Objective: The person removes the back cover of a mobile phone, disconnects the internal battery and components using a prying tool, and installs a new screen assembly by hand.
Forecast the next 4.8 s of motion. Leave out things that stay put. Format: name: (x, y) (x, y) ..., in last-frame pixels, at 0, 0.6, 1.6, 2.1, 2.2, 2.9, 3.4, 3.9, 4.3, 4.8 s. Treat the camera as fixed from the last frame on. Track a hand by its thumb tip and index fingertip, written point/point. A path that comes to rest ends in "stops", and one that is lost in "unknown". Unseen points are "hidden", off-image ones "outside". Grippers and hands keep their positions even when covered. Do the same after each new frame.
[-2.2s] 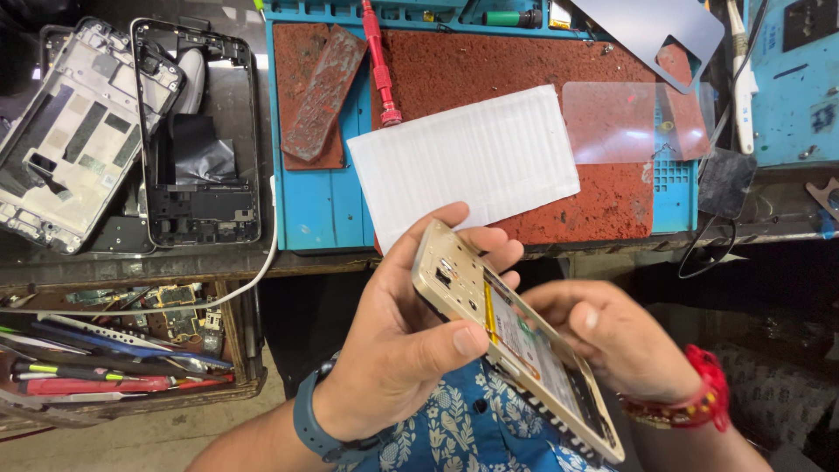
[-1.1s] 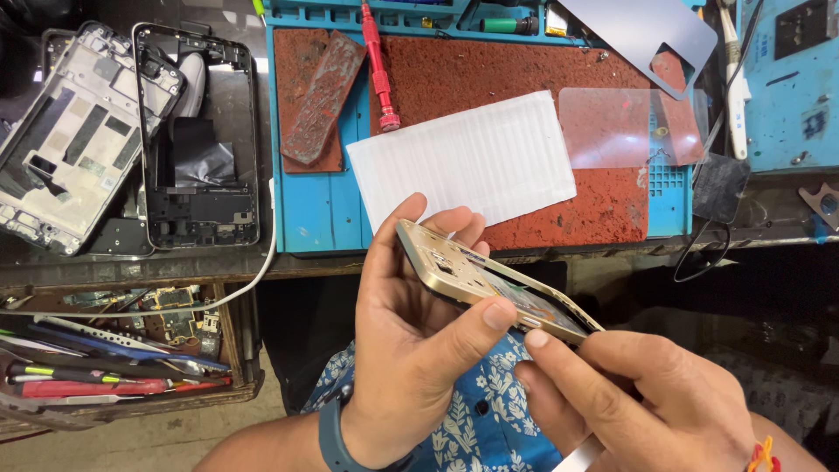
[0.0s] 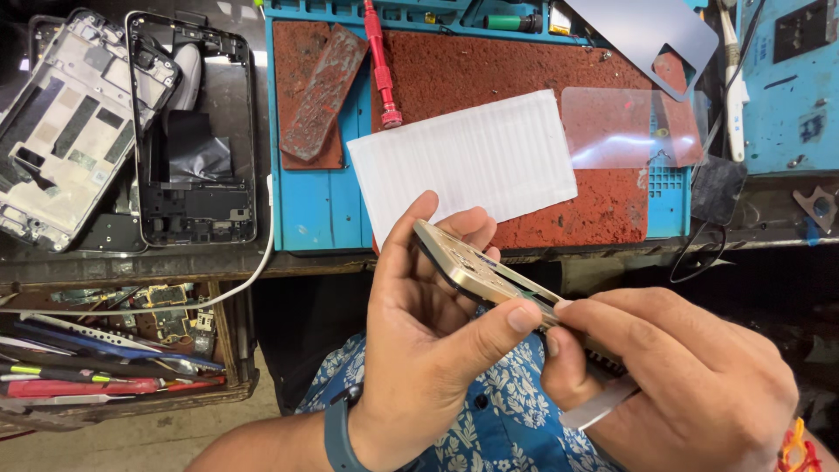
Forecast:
gold phone with exposed battery: (514, 299) (517, 298) (521, 299) (527, 308) (529, 323) (505, 415) (504, 333) (487, 230) (488, 206) (491, 219)
metal tweezers: (606, 399) (631, 392) (636, 405) (629, 439) (622, 423) (580, 322) (587, 331) (594, 340) (597, 307) (585, 343)
left hand: (518, 314)/(434, 200) (515, 310)/(433, 198) (518, 314)/(435, 197) (516, 331)/(442, 187) (509, 346)/(456, 190) (472, 400)/(531, 276) (463, 313)/(436, 200) (449, 231)/(380, 143) (451, 229)/(387, 134) (426, 229)/(380, 118)
right hand: (560, 315)/(577, 298) (563, 334)/(574, 300) (556, 339)/(573, 307) (557, 369)/(569, 332) (569, 396)/(578, 339) (507, 346)/(484, 310) (556, 358)/(553, 289) (544, 283)/(559, 240) (555, 246)/(566, 210) (555, 268)/(563, 229)

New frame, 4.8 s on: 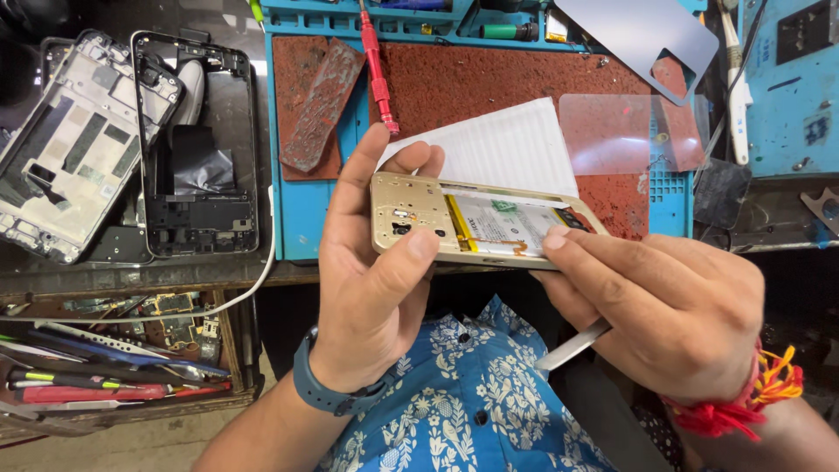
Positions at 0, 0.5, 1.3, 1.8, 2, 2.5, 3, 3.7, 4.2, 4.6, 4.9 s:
gold phone with exposed battery: (488, 226) (506, 233) (517, 316) (509, 361) (506, 368) (503, 380) (491, 382) (479, 396) (504, 439) (498, 451) (506, 441)
metal tweezers: (579, 342) (693, 315) (721, 246) (612, 279) (610, 306) (647, 297) (627, 314) (601, 386) (610, 458) (619, 465) (620, 463)
left hand: (425, 234)/(383, 133) (402, 269)/(377, 140) (406, 419)/(398, 241) (491, 347)/(514, 313) (492, 335)/(515, 295) (481, 356)/(510, 327) (444, 328)/(468, 305) (397, 380)/(407, 338) (477, 460)/(485, 431) outside/(477, 448) (494, 468)/(492, 434)
right hand: (550, 272)/(555, 234) (590, 304)/(659, 195) (636, 258)/(593, 225) (550, 298)/(513, 276) (544, 316)/(514, 285) (560, 324)/(534, 315) (547, 354)/(524, 337) (533, 422)/(511, 393) outside/(517, 426) outside/(524, 432) outside/(528, 413)

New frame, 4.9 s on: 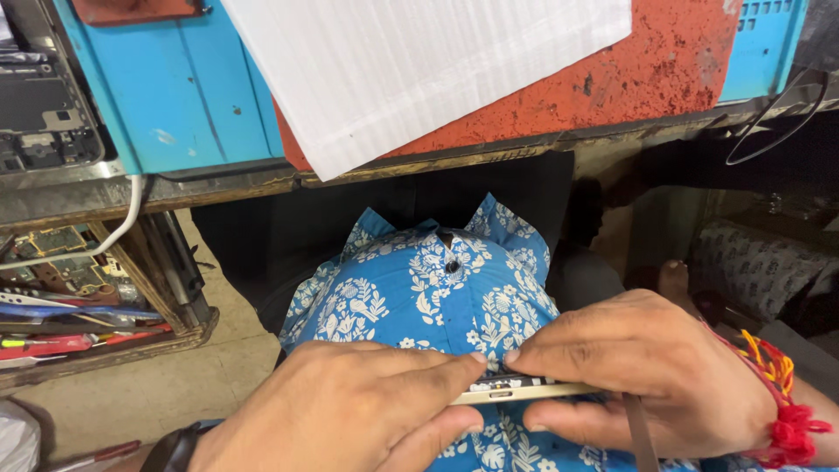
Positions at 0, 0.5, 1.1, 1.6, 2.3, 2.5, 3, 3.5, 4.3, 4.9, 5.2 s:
gold phone with exposed battery: (488, 391) (468, 361) (438, 358) (439, 359) (467, 387) (480, 400) (482, 404) (515, 309) (510, 333) (487, 327) (470, 317)
metal tweezers: (638, 426) (632, 409) (625, 391) (589, 398) (644, 400) (673, 422) (687, 413) (773, 277) (725, 316) (690, 326) (654, 327)
left hand: (472, 428)/(469, 375) (461, 358)/(471, 325) (441, 312)/(463, 305) (439, 314)/(465, 314) (451, 398)/(469, 365) (444, 428)/(460, 391) (437, 429)/(457, 395) (449, 333)/(462, 300) (465, 310)/(487, 272) (430, 291)/(450, 253) (403, 313)/(429, 258)
right hand: (541, 434)/(518, 359) (598, 356)/(578, 302) (538, 369)/(572, 370) (517, 383)/(530, 370) (551, 385)/(528, 321) (551, 407)/(530, 371) (573, 426)/(544, 374) (619, 234)/(597, 203) (593, 297)/(577, 259) (552, 317)/(538, 292) (536, 341)/(512, 310)

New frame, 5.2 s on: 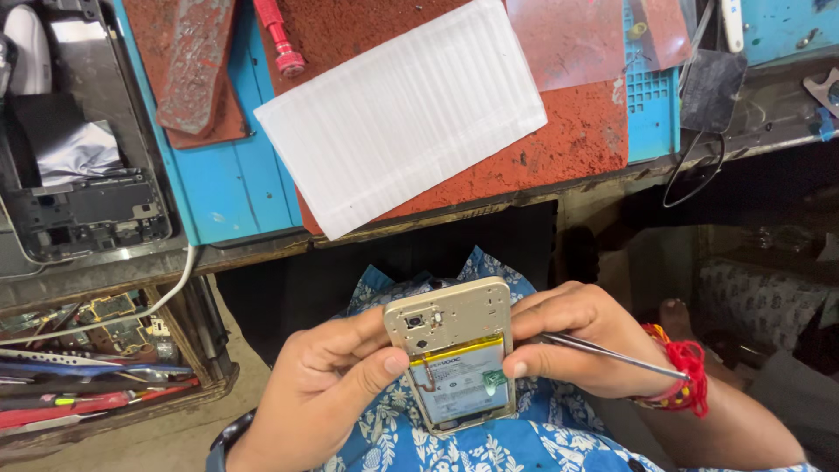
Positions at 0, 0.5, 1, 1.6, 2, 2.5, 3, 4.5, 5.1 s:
gold phone with exposed battery: (455, 357) (430, 332) (478, 404) (486, 425) (491, 436) (475, 437) (487, 433) (458, 373) (457, 370)
metal tweezers: (610, 354) (596, 350) (635, 396) (623, 406) (632, 411) (599, 405) (619, 395) (558, 400) (532, 2)
left hand: (397, 356)/(419, 309) (357, 351)/(360, 309) (447, 439)/(458, 402) (447, 461)/(460, 427) outside/(461, 450) outside/(466, 439) outside/(441, 445) (409, 310)/(478, 230) (370, 279)/(517, 239)
right hand: (513, 374)/(492, 349) (507, 358)/(485, 339) (529, 410)/(510, 392) (547, 436)/(522, 408) (571, 460)/(555, 430) (547, 459)/(533, 428) (565, 445)/(548, 420) (478, 438)/(489, 379) (543, 26)/outside

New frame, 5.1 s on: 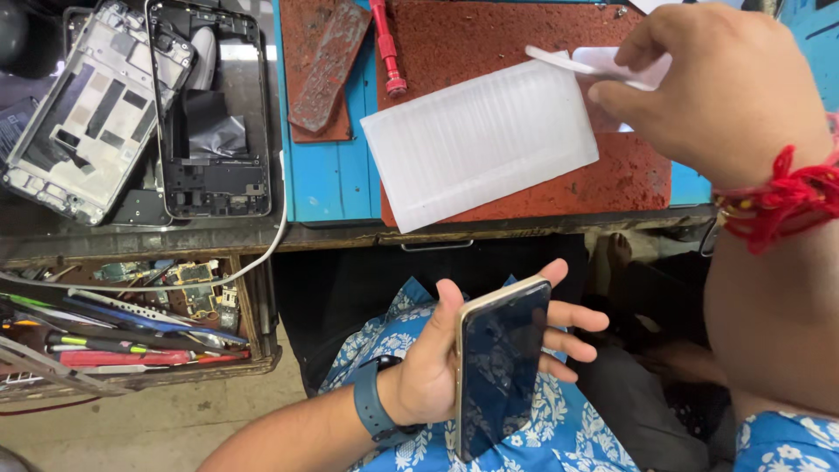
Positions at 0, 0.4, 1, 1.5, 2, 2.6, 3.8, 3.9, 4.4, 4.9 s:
gold phone with exposed battery: (501, 367) (510, 374) (505, 386) (504, 392) (526, 388) (551, 393) (563, 389) (565, 389) (547, 395) (548, 402)
left hand: (437, 273)/(563, 262) (453, 307)/(573, 281) (464, 314)/(577, 276) (483, 340)/(585, 295) (454, 372)/(577, 291) (471, 402)/(577, 312) (497, 392)/(594, 318) (505, 390)/(606, 316) (495, 411)/(595, 309) (535, 438)/(608, 354)
right hand: (601, 91)/(642, 57) (561, 347)/(555, 326) (546, 351)/(538, 339) (543, 352)/(537, 347) (616, 338)/(657, 352) (604, 369)/(676, 411) (590, 354)/(653, 393) (587, 350)/(646, 384) (600, 392)/(582, 371) (580, 406)/(527, 365)

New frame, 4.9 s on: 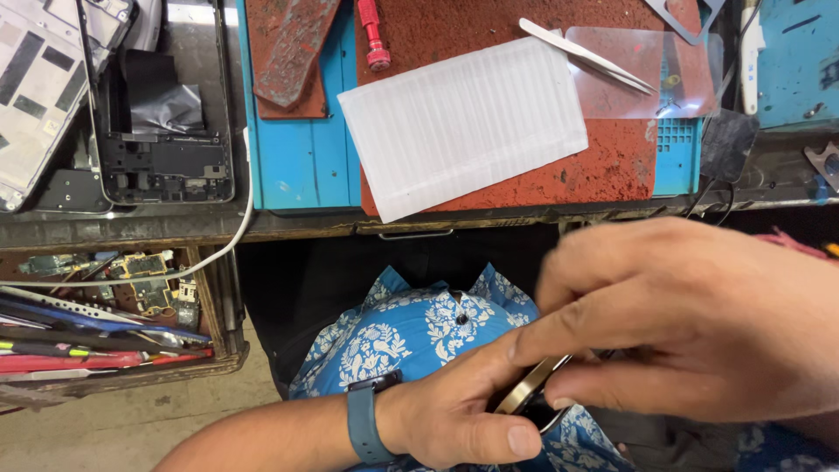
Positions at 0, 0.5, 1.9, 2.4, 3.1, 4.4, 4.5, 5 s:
gold phone with exposed battery: (537, 396) (525, 405) (491, 370) (487, 374) (491, 371) (464, 181) (468, 158) (483, 210)
left hand: (526, 436)/(594, 343) (522, 433)/(573, 390) (471, 330)/(549, 274) (436, 310)/(556, 268) (456, 293)/(564, 323) (392, 178)/(357, 71) (440, 195)/(367, 71) (455, 267)/(382, 157)
right hand: (571, 400)/(516, 358) (552, 414)/(527, 390) (552, 344)/(525, 308) (549, 339)/(531, 306) (533, 351)/(489, 292) (545, 241)/(575, 201) (561, 216)/(576, 177) (555, 263)/(534, 195)

